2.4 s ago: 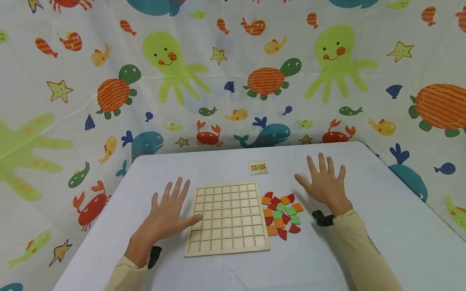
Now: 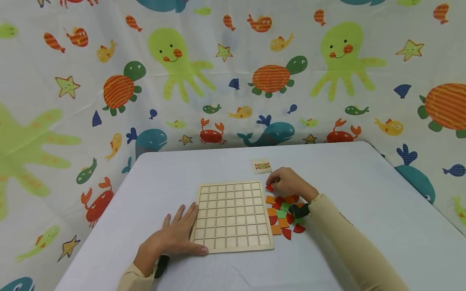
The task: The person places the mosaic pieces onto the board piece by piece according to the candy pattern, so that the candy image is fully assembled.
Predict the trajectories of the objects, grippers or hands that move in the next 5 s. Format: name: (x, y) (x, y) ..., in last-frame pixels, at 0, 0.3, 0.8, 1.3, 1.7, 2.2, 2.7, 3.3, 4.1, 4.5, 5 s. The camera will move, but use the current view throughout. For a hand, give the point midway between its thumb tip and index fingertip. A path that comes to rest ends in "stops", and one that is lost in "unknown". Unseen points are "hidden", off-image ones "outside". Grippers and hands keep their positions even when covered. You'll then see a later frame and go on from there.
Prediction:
red quarter-circle mosaic piece: (269, 188) (259, 184) (234, 188) (215, 192) (206, 198) (202, 203) stops
right hand: (265, 187) (257, 185) (230, 186) (212, 190) (201, 196) (196, 200) (196, 202) (198, 198) (242, 185) (255, 187) (261, 198)

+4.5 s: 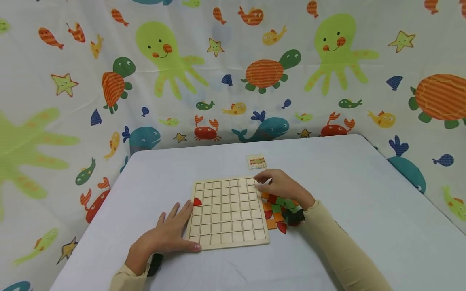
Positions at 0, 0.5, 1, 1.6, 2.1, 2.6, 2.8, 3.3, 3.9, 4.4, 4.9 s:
orange square mosaic piece: (265, 195) (263, 193) (266, 189) (264, 188) (257, 187) (246, 187) (240, 188) (224, 193) (208, 199) (198, 205) (196, 209)
right hand: (252, 184) (258, 195) (260, 188) (259, 185) (253, 185) (242, 185) (237, 186) (220, 192) (205, 197) (195, 203) (192, 208)

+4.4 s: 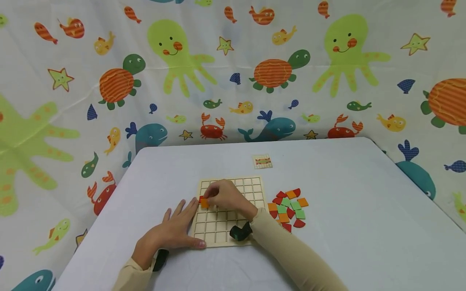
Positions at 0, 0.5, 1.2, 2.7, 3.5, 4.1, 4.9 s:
right hand: (201, 201) (198, 206) (199, 206) (257, 182) (293, 188) (294, 194) (292, 188)

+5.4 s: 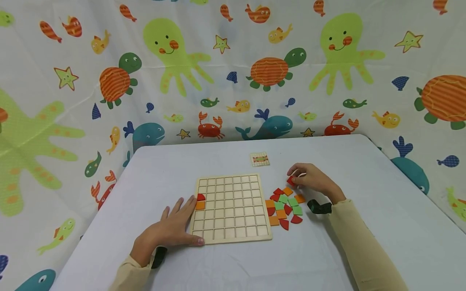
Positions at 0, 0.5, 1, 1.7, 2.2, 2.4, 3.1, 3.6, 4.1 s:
red quarter-circle mosaic piece: (291, 181) (283, 176) (267, 174) (241, 183) (220, 190) (212, 193) (199, 213) stops
right hand: (287, 179) (277, 177) (261, 176) (235, 180) (215, 188) (207, 193) (195, 211) stops

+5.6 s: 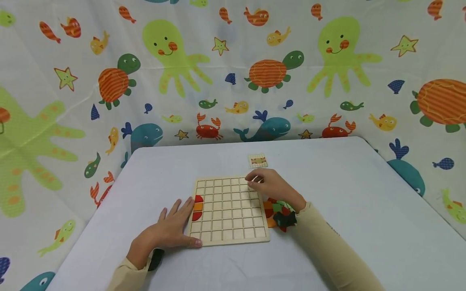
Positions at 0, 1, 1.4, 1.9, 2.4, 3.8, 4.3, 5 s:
red quarter-circle mosaic piece: (276, 192) (276, 192) (276, 189) (276, 191) (276, 191) (268, 176) (255, 179) (225, 177)
right hand: (243, 183) (272, 188) (273, 191) (274, 192) (274, 192) (266, 176) (252, 176) (223, 175)

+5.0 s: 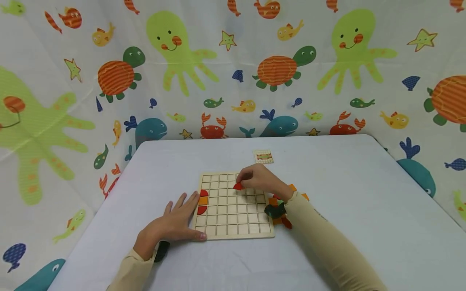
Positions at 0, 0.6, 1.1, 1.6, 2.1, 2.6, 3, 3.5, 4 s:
red quarter-circle mosaic piece: (238, 187) (226, 192) (216, 194) stops
right hand: (235, 184) (222, 190) (212, 192) (210, 193) (210, 194) (210, 196) (213, 193) (235, 187) (262, 182)

